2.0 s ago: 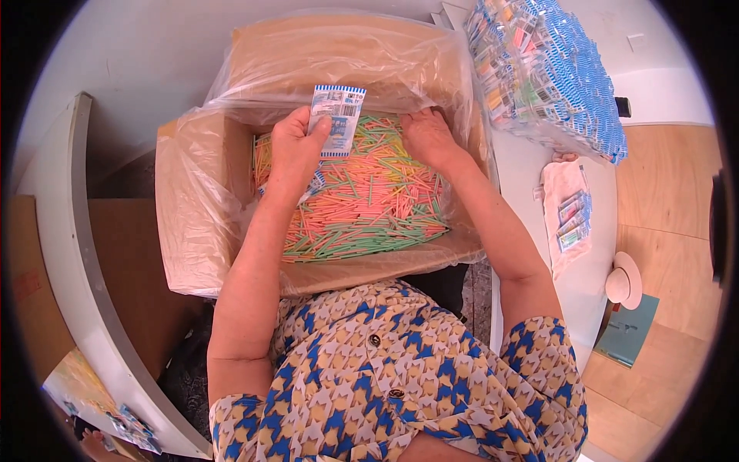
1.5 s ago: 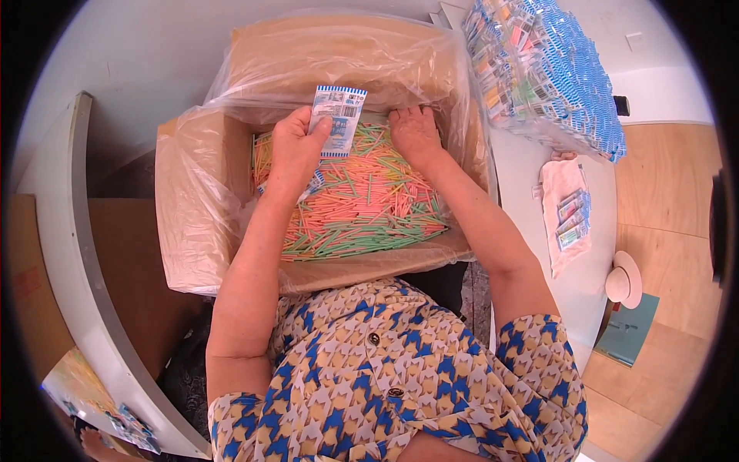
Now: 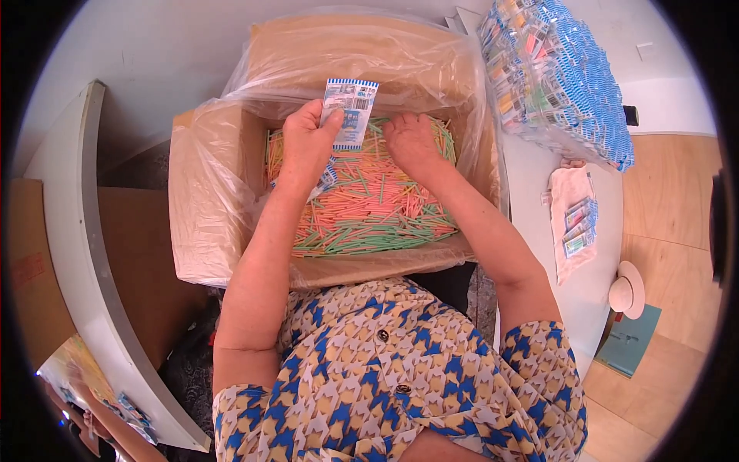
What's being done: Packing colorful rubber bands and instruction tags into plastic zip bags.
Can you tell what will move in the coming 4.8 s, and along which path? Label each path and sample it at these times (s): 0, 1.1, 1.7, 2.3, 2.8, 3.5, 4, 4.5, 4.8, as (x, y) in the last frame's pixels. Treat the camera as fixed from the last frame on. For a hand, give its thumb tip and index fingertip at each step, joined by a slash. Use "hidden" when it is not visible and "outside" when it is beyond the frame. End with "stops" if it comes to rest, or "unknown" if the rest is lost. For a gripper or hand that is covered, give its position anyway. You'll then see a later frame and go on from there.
small blue-striped plastic bag: (349, 114) (370, 130) (398, 178) (353, 116) (350, 117) (358, 127) (373, 148) (392, 157) (404, 168)
bunch of green sticks: hidden (420, 140) (411, 130) (402, 121) (397, 123) (405, 119) (432, 144) (456, 138) (446, 136)
left hand: (342, 114)/(348, 109) (355, 126)/(363, 118) (395, 175)/(405, 170) (348, 113)/(356, 104) (348, 115)/(356, 107) (355, 123)/(362, 116) (370, 144)/(379, 143) (378, 161)/(384, 158) (389, 173)/(397, 167)
right hand: (397, 141)/(394, 132) (406, 148)/(405, 160) (403, 170)/(394, 168) (389, 114)/(392, 127) (379, 108)/(384, 119) (387, 110)/(391, 119) (433, 118)/(428, 137) (449, 107)/(445, 122) (431, 109)/(436, 129)

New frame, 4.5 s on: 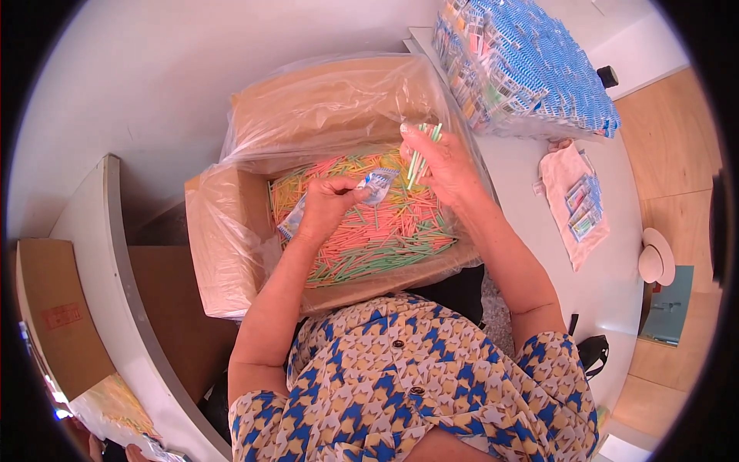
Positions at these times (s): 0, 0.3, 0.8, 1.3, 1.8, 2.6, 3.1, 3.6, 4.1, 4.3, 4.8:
small blue-striped plastic bag: (375, 186) (387, 193) (385, 195) (384, 185) (344, 155) (352, 162) (369, 171) (368, 169) (377, 175) (376, 179) (371, 186)
bunch of green sticks: (420, 155) (409, 156) (397, 167) (386, 185) (343, 159) hidden hidden hidden hidden hidden hidden
long yellow stick: hidden hidden hidden hidden hidden (377, 140) (421, 118) (390, 137) (389, 140) (402, 133) (430, 147)
left hand: (364, 192)/(368, 188) (374, 200)/(380, 193) (373, 195)/(380, 188) (374, 191)/(381, 187) (335, 159)/(343, 156) (344, 165)/(351, 161) (359, 180)/(362, 171) (361, 180)/(366, 171) (364, 181)/(371, 175) (363, 183)/(370, 179) (357, 187)/(363, 185)
right hand: (406, 129)/(408, 143) (389, 136)/(399, 153) (372, 170)/(385, 172) (386, 154)/(384, 161) (377, 169)/(381, 165) (400, 161)/(399, 155) (398, 157)/(392, 152) (376, 168)/(372, 159) (389, 146)/(384, 141) (407, 125)/(407, 114) (446, 128)/(450, 127)

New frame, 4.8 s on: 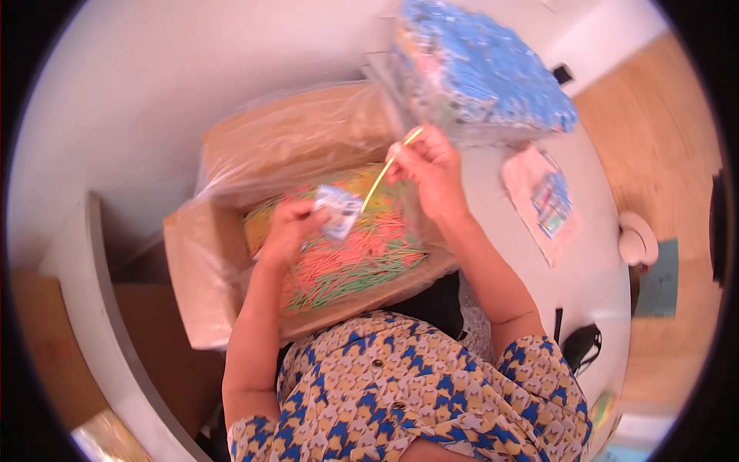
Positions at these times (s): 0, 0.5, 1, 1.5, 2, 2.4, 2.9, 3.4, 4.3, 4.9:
small blue-striped plastic bag: (337, 213) (319, 207) (313, 218) (347, 213) (307, 187) (298, 181) (318, 188) (336, 197) stops
long yellow stick: (387, 167) (510, 190) hidden hidden hidden hidden hidden hidden hidden hidden
short green stick: hidden hidden hidden hidden hidden hidden (368, 171) (361, 163) (350, 179) (353, 184)
short yellow stick: hidden hidden hidden hidden hidden hidden (366, 143) (370, 132) (344, 166) (337, 172)
left hand: (324, 215)/(329, 212) (307, 208)/(315, 201) (302, 217)/(310, 210) (337, 221)/(344, 214) (313, 202)/(313, 189) (305, 193)/(304, 180) (305, 191)/(319, 188) (325, 208)/(331, 201) (329, 208)/(337, 201) (333, 212)/(342, 206)
right hand: (400, 148)/(403, 146) (527, 180)/(527, 181) (521, 179)/(520, 170) (359, 214)/(355, 186) (356, 224)/(352, 218) (340, 223)/(340, 220) (370, 170)/(372, 171) (365, 157)/(360, 155) (347, 188)/(338, 172) (347, 192)/(335, 181)

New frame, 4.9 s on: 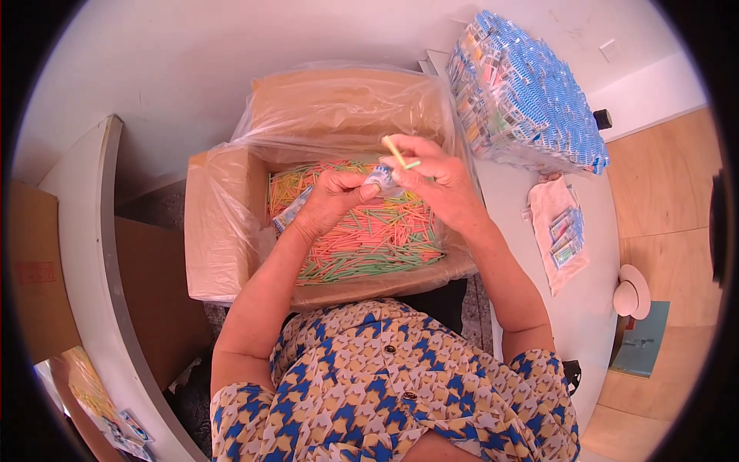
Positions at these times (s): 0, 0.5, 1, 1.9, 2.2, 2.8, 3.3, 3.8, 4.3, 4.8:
small blue-striped plastic bag: (382, 180) (392, 182) (390, 188) (446, 201) (545, 245) (560, 236) (563, 248) stops
small blue-striped plastic bag: hidden hidden hidden hidden hidden (294, 213) (298, 216) (372, 168) (340, 147) (340, 142)
short yellow stick: (395, 151) (419, 156) (414, 167) hidden hidden hidden hidden hidden hidden hidden
left hand: (373, 190)/(383, 186) (377, 189)/(385, 185) (375, 193)/(383, 190) (427, 221)/(437, 211) (423, 226)/(428, 218) (288, 224)/(276, 203) (282, 205)/(280, 198) (364, 171)/(371, 165) (341, 152)/(346, 145) (339, 145)/(344, 139)
right hand: (401, 173)/(390, 159) (433, 150)/(424, 144) (422, 158)/(419, 154) (477, 204)/(478, 189) (558, 242)/(561, 236) (555, 228)/(561, 217) (505, 222)/(508, 209) (388, 162)/(389, 161) (428, 193)/(427, 192) (413, 248)/(412, 242)

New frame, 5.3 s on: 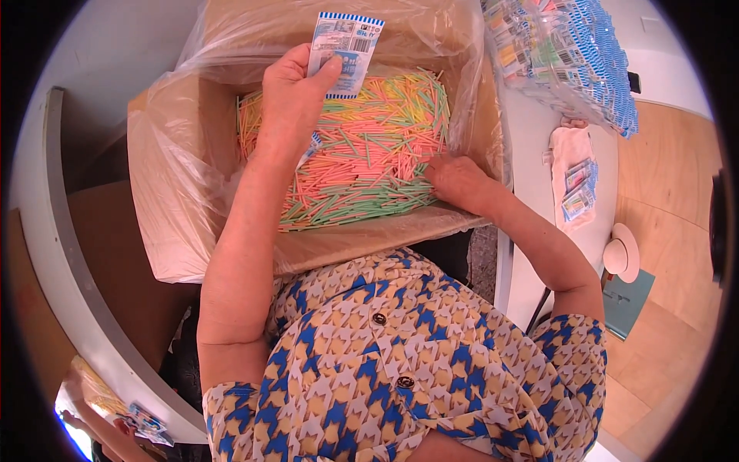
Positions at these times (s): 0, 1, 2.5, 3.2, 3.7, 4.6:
small blue-striped plastic bag: (343, 55) (341, 57) (400, 117) (407, 152) (415, 157) (408, 134)
bunch of green and pink sticks: (425, 170) (387, 81) (469, 91) (458, 102) (429, 117) (461, 118)
left hand: (340, 59)/(346, 50) (337, 63)/(343, 54) (386, 112)/(393, 114) (397, 140)/(407, 136) (402, 150)/(411, 146) (399, 135)/(405, 130)
right hand: (437, 188)/(437, 179) (366, 67)/(370, 77) (507, 38)/(497, 70) (493, 54)/(472, 82) (455, 71)/(425, 102) (452, 92)/(456, 108)

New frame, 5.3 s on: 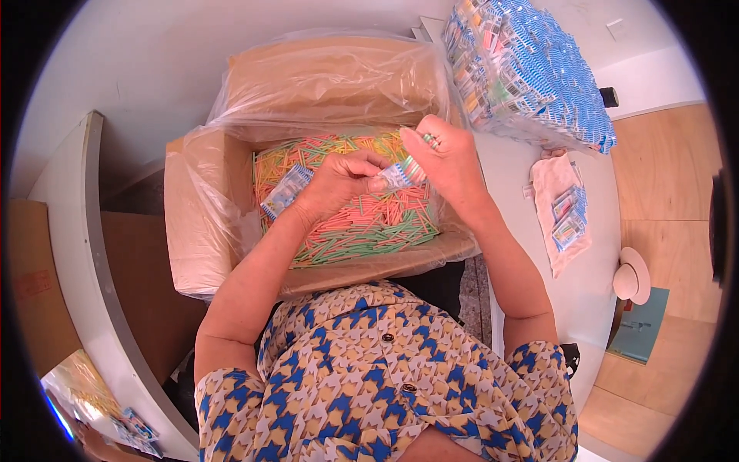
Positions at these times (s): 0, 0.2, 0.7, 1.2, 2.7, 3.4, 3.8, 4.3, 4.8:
small blue-striped plastic bag: (398, 177) (394, 172) (510, 197) (574, 224) (567, 230) stops
small blue-striped plastic bag: (288, 192) (288, 192) (288, 192) (296, 193) (361, 148) (357, 150) (357, 150) (355, 150) (347, 140)
bunch of green and pink sticks: (418, 157) (396, 171) (507, 201) hidden hidden hidden hidden hidden hidden
small bunch of green sticks: hidden hidden hidden hidden hidden (394, 215) (387, 229) (399, 208) (391, 158)
left hand: (382, 187)/(391, 178) (385, 180)/(391, 175) (308, 183)/(309, 169) (283, 196)/(276, 173) (351, 145)/(350, 151) (347, 147)/(345, 153) (348, 145)/(347, 150) (344, 147)/(344, 150) (334, 140)/(338, 143)
right hand: (406, 138)/(416, 148) (403, 144)/(412, 149) (519, 196)/(521, 186) (580, 216)/(590, 207) (418, 234)/(411, 227) (404, 221)/(401, 212) (401, 239)/(396, 234) (399, 214)/(399, 208) (379, 148)/(380, 156)

